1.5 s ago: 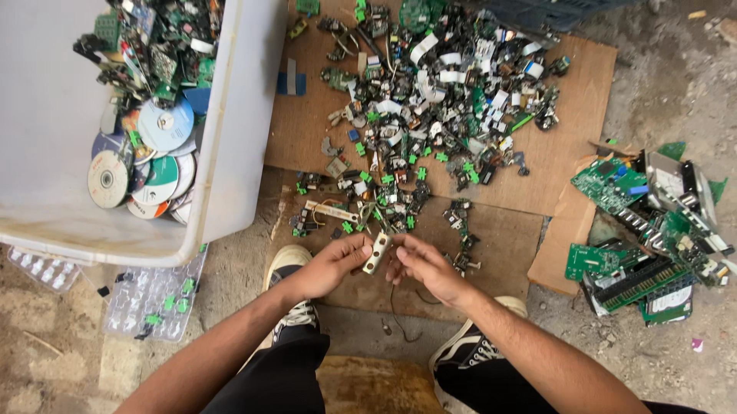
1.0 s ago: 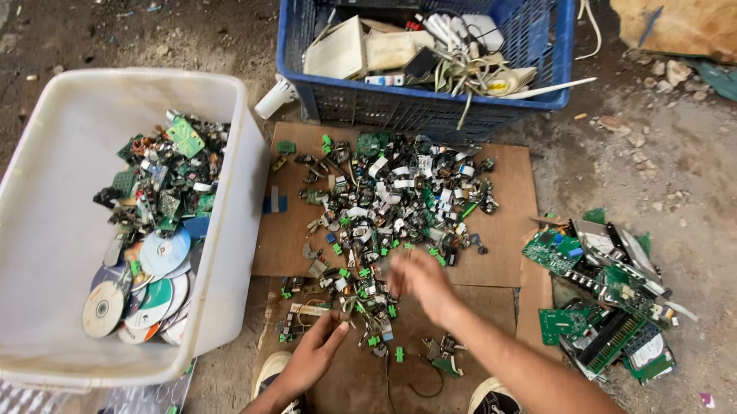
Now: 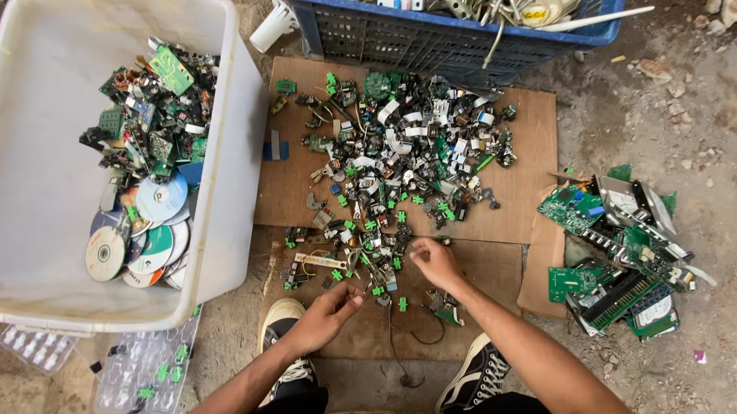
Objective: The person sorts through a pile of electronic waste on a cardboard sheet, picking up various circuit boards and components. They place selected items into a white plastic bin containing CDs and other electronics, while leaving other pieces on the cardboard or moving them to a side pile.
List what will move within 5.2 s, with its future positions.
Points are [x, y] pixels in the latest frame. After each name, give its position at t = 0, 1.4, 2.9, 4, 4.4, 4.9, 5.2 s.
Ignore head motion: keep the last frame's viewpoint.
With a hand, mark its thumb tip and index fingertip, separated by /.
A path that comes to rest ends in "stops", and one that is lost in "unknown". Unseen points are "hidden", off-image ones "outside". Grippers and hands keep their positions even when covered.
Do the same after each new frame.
small dark metal component: [408, 247] [197, 139] hidden hidden hidden hidden hidden
small black and white component: hidden [381, 263] [359, 284] [168, 109] hidden hidden hidden
left hand: [362, 298]/[362, 304] [212, 155]/[223, 175] [355, 287]/[357, 294] [157, 120]/[178, 104] [332, 304]/[335, 308] [358, 339]/[344, 343] [356, 338]/[345, 340]
right hand: [413, 255]/[412, 248] [378, 276]/[379, 255] [370, 292]/[380, 270] [393, 283]/[388, 274] [387, 281]/[386, 273] [372, 250]/[378, 231] [370, 251]/[376, 244]

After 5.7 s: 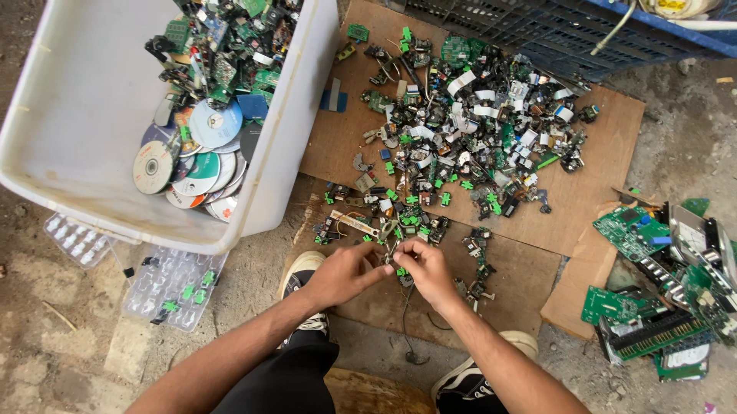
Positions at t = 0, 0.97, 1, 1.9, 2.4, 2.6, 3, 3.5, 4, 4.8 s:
small green circuit board piece: hidden hidden hidden [421, 236] [317, 107] outside hidden hidden hidden hidden
small component with white connector: hidden hidden hidden hidden hidden hidden hidden [473, 249] [444, 235] [368, 203]
left hand: [391, 274]/[387, 258] [285, 49]/[283, 33] [296, 63]/[296, 49] [413, 278]/[417, 249] [322, 112]/[322, 150] outside/[277, 8] [348, 167]/[366, 171] [392, 250]/[401, 254] [391, 247]/[400, 250] [370, 209]/[359, 224]
right hand: [397, 255]/[394, 256] [438, 243]/[442, 224] [439, 243]/[441, 227] [426, 251]/[427, 233] [431, 243]/[421, 239] [439, 246]/[432, 241] [480, 233]/[478, 234] [462, 260]/[481, 244] [448, 242]/[450, 234] [411, 249]/[396, 256]

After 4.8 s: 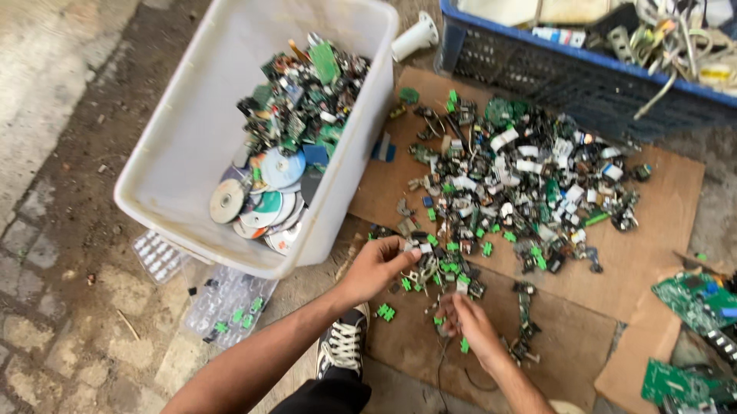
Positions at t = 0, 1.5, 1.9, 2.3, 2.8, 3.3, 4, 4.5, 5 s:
long beige plastic strip: hidden [396, 267] [400, 286] [425, 302] [431, 293] [572, 136] hidden hidden hidden
left hand: [421, 252]/[409, 265] [384, 239]/[394, 246] [385, 250]/[392, 250] [403, 287]/[400, 287] [402, 292]/[402, 298] [410, 284]/[418, 290] [405, 296]/[401, 306] [371, 278]/[364, 253] [367, 276]/[361, 264]
right hand: [456, 296]/[440, 302] [402, 277]/[407, 263] [402, 288]/[400, 285] [437, 308]/[425, 296] [467, 293]/[455, 298] [610, 169]/[592, 170] [447, 291]/[440, 286] [416, 336]/[409, 329] [411, 341]/[405, 335]

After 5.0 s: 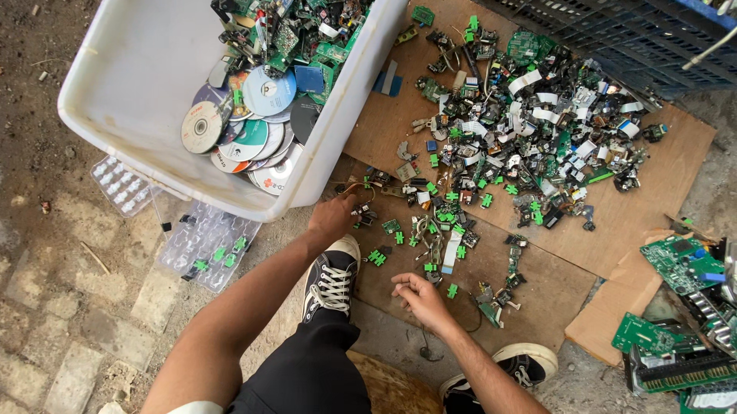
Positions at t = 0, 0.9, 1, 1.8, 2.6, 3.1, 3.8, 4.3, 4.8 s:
small narrow dark circuit board: [363, 215] [417, 253] [416, 251] hidden hidden hidden hidden hidden hidden
small black electronic module: hidden hidden hidden hidden [469, 201] [480, 205] [422, 229] [352, 1] hidden
left hand: [357, 220]/[352, 207] [410, 240]/[410, 250] [410, 228]/[409, 251] [396, 228]/[395, 238] [399, 247]/[398, 252] [403, 247]/[402, 251] [423, 233]/[414, 230] outside/[351, 34] [361, 86]/[378, 98]
right hand: [400, 288]/[393, 281] [418, 258]/[417, 246] [424, 255]/[420, 252] [406, 67]/[399, 58] [460, 208]/[473, 194] [476, 209]/[478, 200] [452, 237]/[444, 215] [454, 245]/[442, 234] [449, 252]/[438, 242]

